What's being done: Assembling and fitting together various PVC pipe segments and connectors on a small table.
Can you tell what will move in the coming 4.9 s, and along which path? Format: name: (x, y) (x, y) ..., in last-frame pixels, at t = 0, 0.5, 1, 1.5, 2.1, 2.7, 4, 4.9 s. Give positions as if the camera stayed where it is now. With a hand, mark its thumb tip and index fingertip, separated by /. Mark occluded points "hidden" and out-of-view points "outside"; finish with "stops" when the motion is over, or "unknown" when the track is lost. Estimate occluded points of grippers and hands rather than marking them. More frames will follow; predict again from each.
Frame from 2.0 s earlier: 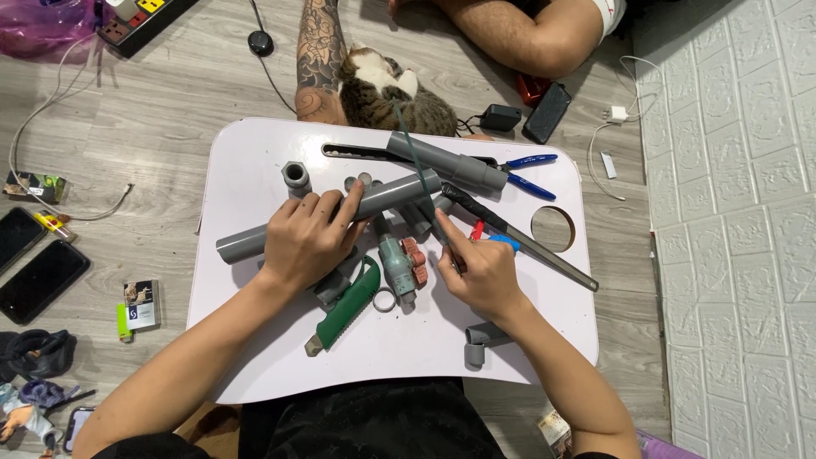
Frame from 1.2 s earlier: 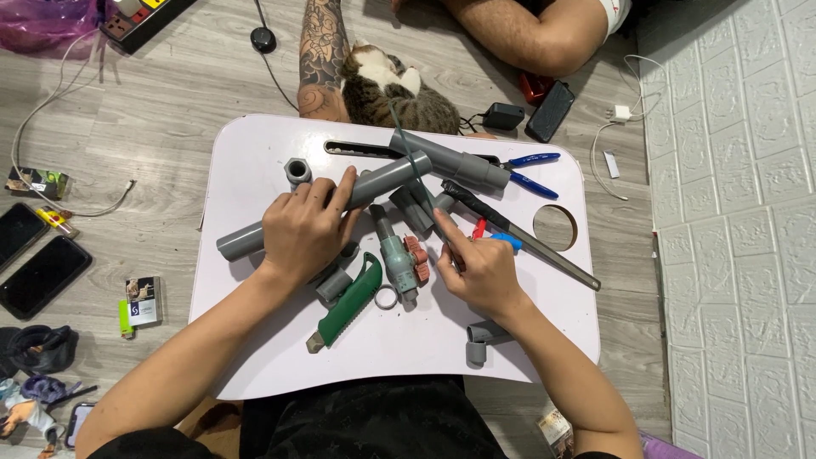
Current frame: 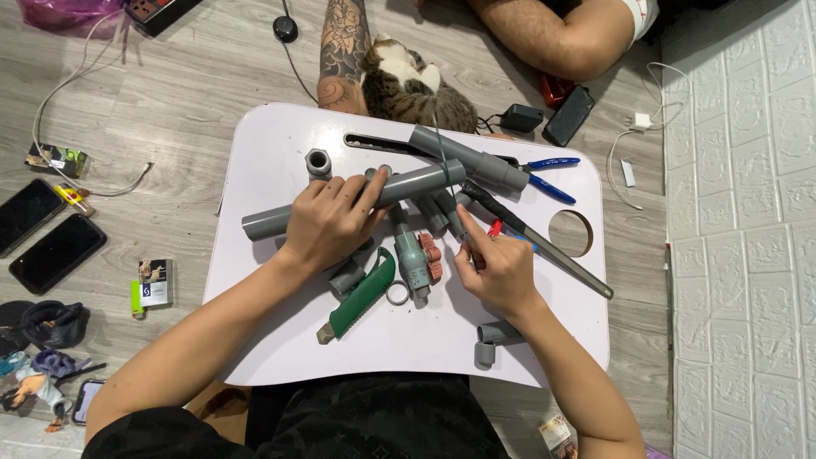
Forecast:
long grey PVC pipe: (353, 200) (366, 212) (362, 211) (362, 208) stops
green hacksaw blade: (450, 185) (477, 163) (452, 186) stops
left hand: (383, 197)/(383, 169) (390, 211)/(392, 184) (392, 212)/(393, 180) (390, 213)/(391, 180) (386, 202)/(394, 171) (386, 197)/(387, 166) (388, 205)/(389, 172) (388, 205)/(388, 174)
right hand: (469, 243)/(456, 204) (486, 235)/(483, 194) (474, 246)/(462, 206) stops

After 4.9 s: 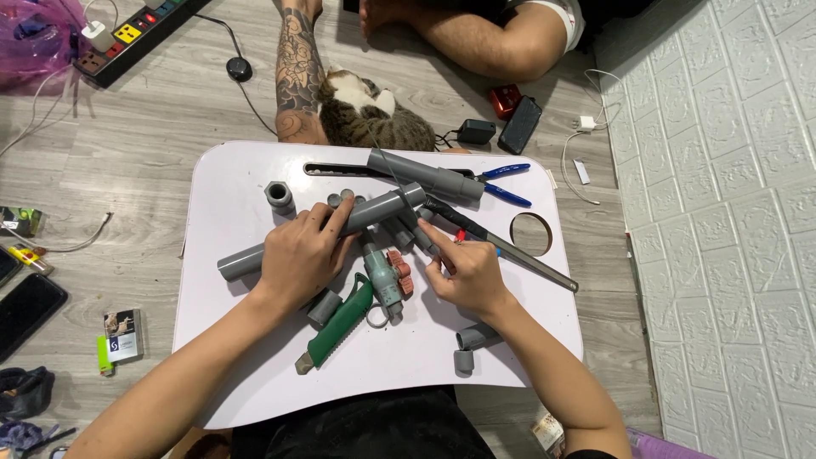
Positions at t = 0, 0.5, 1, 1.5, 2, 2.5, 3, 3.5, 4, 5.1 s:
left hand: (351, 227)/(348, 198) (348, 225)/(342, 194) (346, 227)/(342, 194) (351, 232)/(357, 202) (358, 234)/(367, 211) (347, 226)/(350, 197) (350, 226)/(352, 198) (357, 234)/(363, 212) (360, 233)/(362, 206) (353, 226)/(358, 200)

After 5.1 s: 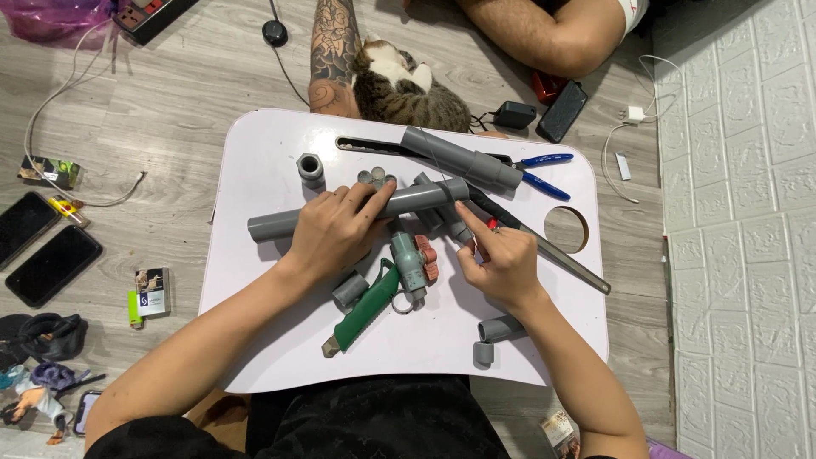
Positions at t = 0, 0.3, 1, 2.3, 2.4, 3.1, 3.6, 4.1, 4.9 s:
left hand: (383, 207)/(391, 180) (384, 211)/(391, 180) (384, 218)/(387, 173) (379, 222)/(380, 182) stops

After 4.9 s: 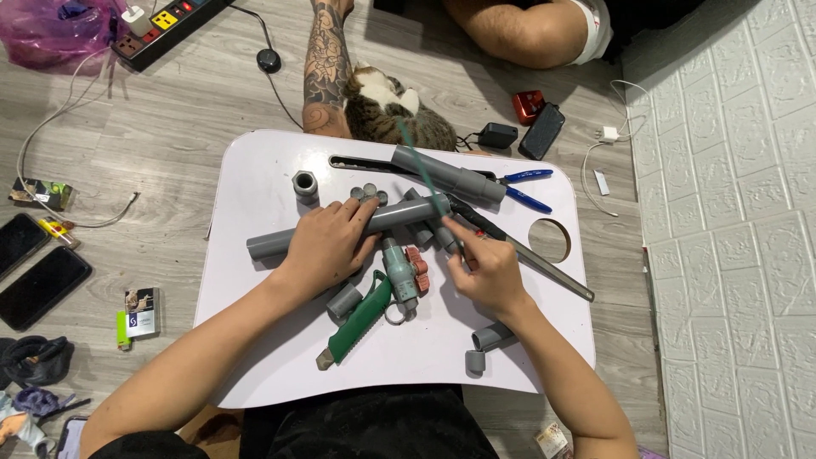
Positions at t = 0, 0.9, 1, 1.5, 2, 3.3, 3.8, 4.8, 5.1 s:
left hand: (373, 236)/(374, 199) (371, 236)/(374, 200) (371, 235)/(373, 200) (368, 235)/(371, 198) (361, 220)/(359, 183) stops

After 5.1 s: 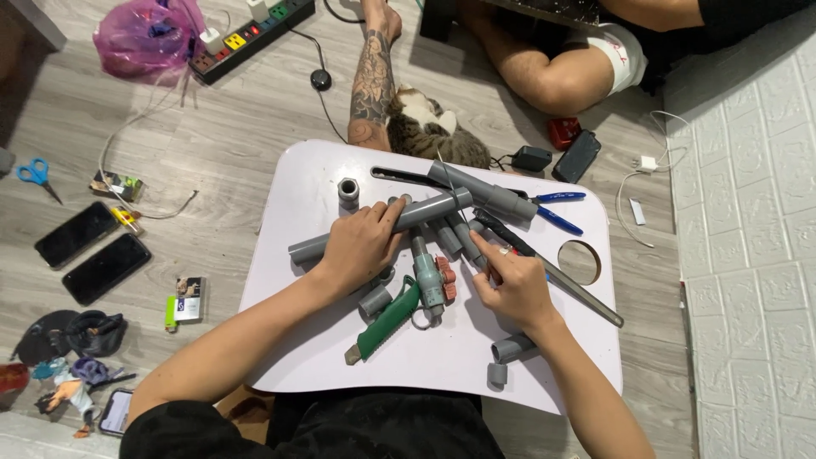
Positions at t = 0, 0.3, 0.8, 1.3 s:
right hand: (486, 267)/(471, 232) (489, 268)/(472, 233) (479, 261)/(475, 260) (481, 254)/(478, 264)

